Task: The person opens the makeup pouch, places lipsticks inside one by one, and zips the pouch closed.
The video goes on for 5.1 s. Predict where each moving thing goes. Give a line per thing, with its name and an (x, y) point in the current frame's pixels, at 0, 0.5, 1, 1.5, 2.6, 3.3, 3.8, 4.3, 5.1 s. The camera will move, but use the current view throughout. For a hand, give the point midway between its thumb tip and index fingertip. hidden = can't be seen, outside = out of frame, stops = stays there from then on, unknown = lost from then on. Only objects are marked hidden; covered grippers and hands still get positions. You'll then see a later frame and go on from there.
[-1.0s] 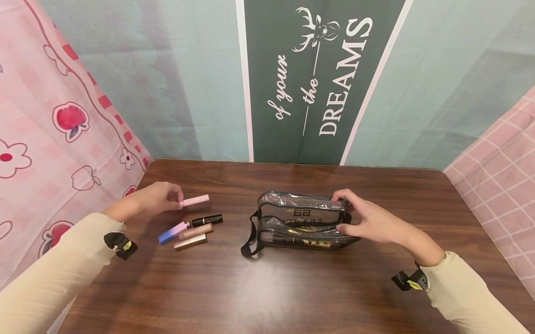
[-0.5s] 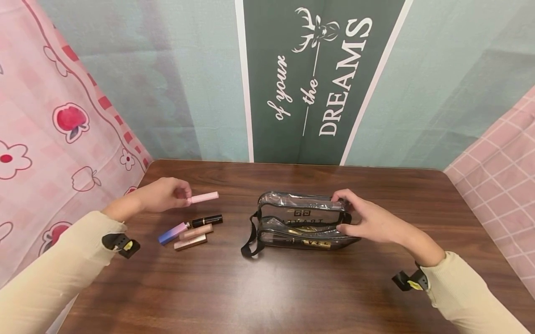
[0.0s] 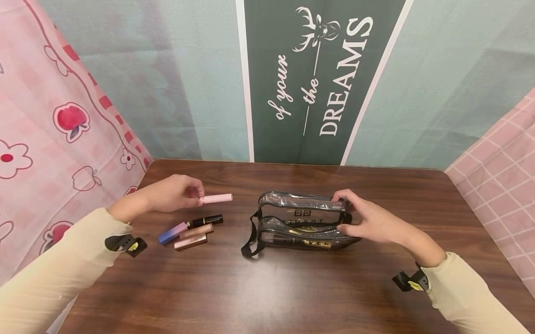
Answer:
pale pink lipstick tube: (217, 199) (225, 197) (242, 198) (268, 202) (307, 213) (309, 226) stops
left hand: (203, 204) (213, 202) (229, 203) (253, 208) (295, 216) (301, 213) (297, 208) (274, 201) (222, 193)

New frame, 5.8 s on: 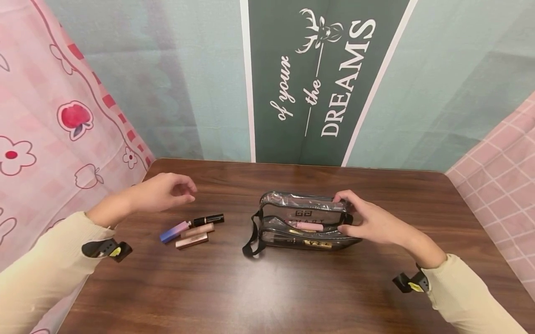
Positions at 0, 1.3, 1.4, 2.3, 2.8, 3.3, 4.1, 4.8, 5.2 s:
blue and pink gradient lipstick: (175, 232) (176, 230) (176, 230) (177, 228) (177, 226) (176, 221) (177, 211) (181, 201) (188, 200)
left hand: (197, 200) (174, 235) (175, 235) (177, 234) (177, 233) (175, 228) (176, 215) (179, 206) (187, 206)

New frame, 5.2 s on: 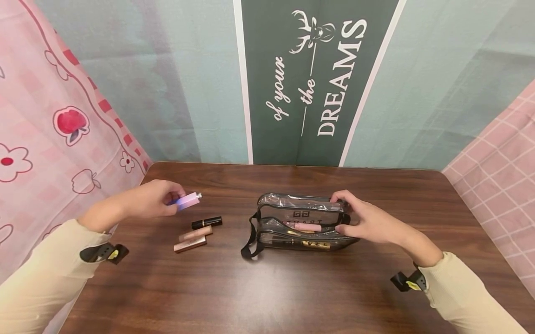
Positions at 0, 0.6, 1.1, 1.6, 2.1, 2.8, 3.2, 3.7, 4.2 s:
blue and pink gradient lipstick: (185, 202) (197, 201) (212, 198) (235, 198) (254, 198) (284, 208) (288, 210) (288, 211) (290, 232)
left hand: (184, 208) (195, 206) (210, 203) (234, 202) (254, 203) (283, 210) (287, 213) stops

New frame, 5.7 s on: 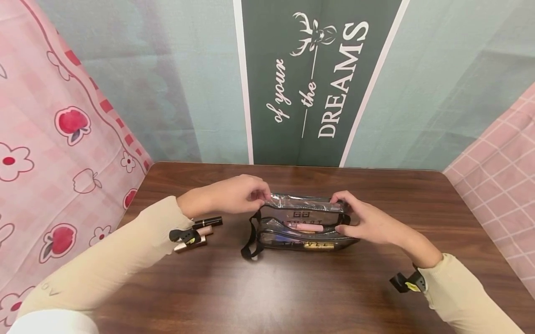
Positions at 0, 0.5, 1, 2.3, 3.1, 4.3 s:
left hand: (269, 203) (246, 202) (231, 206) (201, 224) stops

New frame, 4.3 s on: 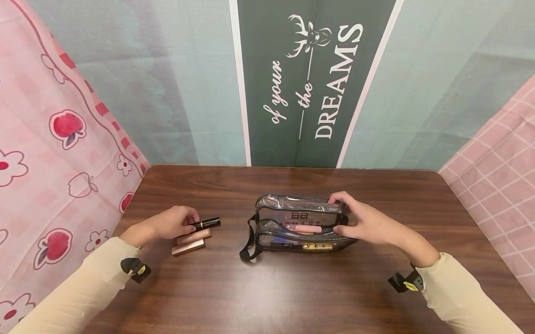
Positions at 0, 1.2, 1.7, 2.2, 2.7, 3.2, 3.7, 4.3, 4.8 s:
black lipstick with gold band: (205, 224) (202, 213) (203, 207) (208, 204) (216, 200) (230, 198) (249, 198) (276, 204) (295, 211)
left hand: (198, 229) (194, 218) (196, 212) (201, 209) (209, 204) (222, 201) (240, 202) (267, 206) (286, 211)

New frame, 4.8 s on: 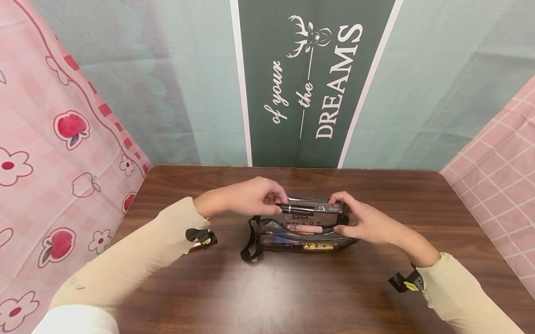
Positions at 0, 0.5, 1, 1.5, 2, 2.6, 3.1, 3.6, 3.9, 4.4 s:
black lipstick with gold band: (296, 210) (297, 211) (297, 211) (304, 229) stops
left hand: (287, 210) (289, 212) (289, 212) (291, 213) (291, 210) (271, 208) (245, 211) (224, 216) (211, 220) (195, 232)

